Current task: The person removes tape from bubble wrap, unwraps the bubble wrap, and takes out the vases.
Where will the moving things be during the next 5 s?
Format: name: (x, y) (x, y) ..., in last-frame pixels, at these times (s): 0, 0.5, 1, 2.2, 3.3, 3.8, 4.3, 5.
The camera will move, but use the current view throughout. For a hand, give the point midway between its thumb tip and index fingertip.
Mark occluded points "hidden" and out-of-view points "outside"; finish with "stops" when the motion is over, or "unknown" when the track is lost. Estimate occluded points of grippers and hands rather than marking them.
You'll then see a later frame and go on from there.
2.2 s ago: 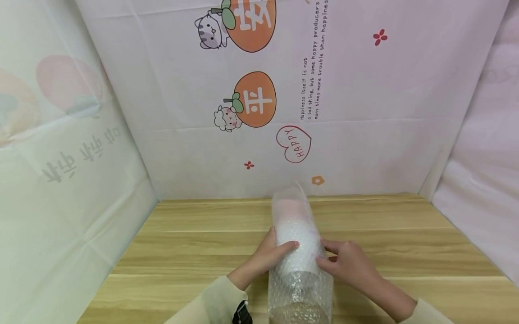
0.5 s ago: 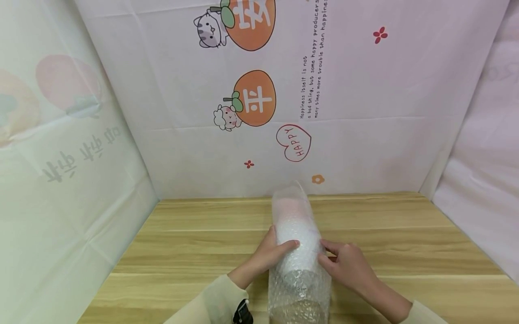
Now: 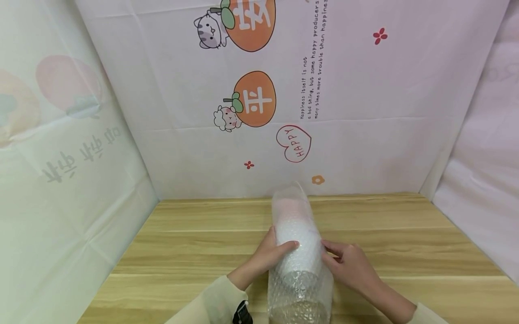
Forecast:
right hand: (326, 246) (327, 245) (326, 234) (318, 229) (319, 230) stops

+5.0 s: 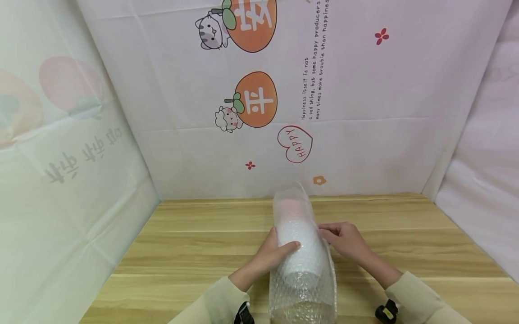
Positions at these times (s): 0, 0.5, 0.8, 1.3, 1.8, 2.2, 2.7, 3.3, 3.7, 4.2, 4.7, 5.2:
right hand: (323, 229) (325, 220) (322, 216) (316, 213) (312, 213) (313, 214) (315, 215) (317, 214) (317, 213) (318, 204) (311, 200) (310, 201)

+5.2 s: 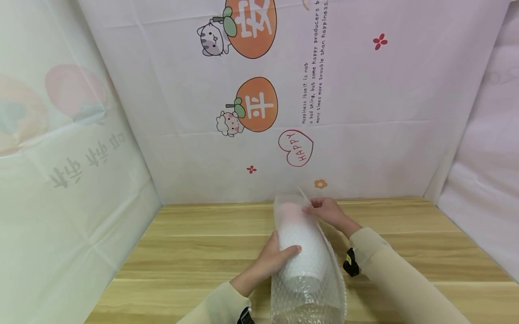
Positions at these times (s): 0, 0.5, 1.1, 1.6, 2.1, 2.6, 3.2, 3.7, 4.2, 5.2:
clear bubble wrap sheet: (305, 260) (305, 260) (305, 260) (304, 260) (304, 260) (304, 260) (305, 260) (309, 261) (311, 261) (316, 261)
right hand: (311, 205) (312, 206) (312, 206) (312, 206) (313, 204) (313, 206) (314, 205) (313, 206) (318, 210) (336, 217)

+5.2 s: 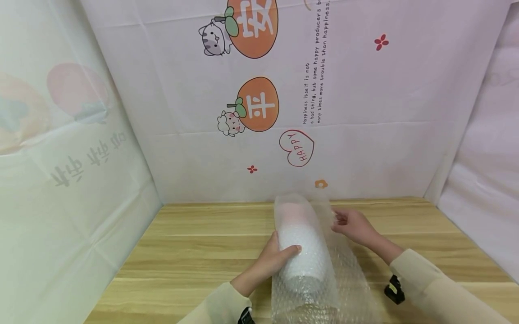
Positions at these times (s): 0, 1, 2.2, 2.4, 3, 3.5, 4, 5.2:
left hand: (294, 236) (294, 236) (294, 237) (295, 237) (296, 237) (293, 235) (299, 237) (334, 276)
right hand: (336, 218) (343, 234) (344, 252) (340, 248) stops

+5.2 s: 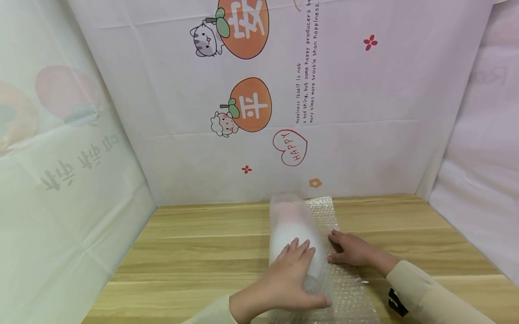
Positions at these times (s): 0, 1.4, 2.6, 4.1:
clear bubble wrap sheet: (313, 261) (312, 262) (306, 263) (299, 266)
left hand: (327, 273) (322, 264) (287, 253) (260, 262)

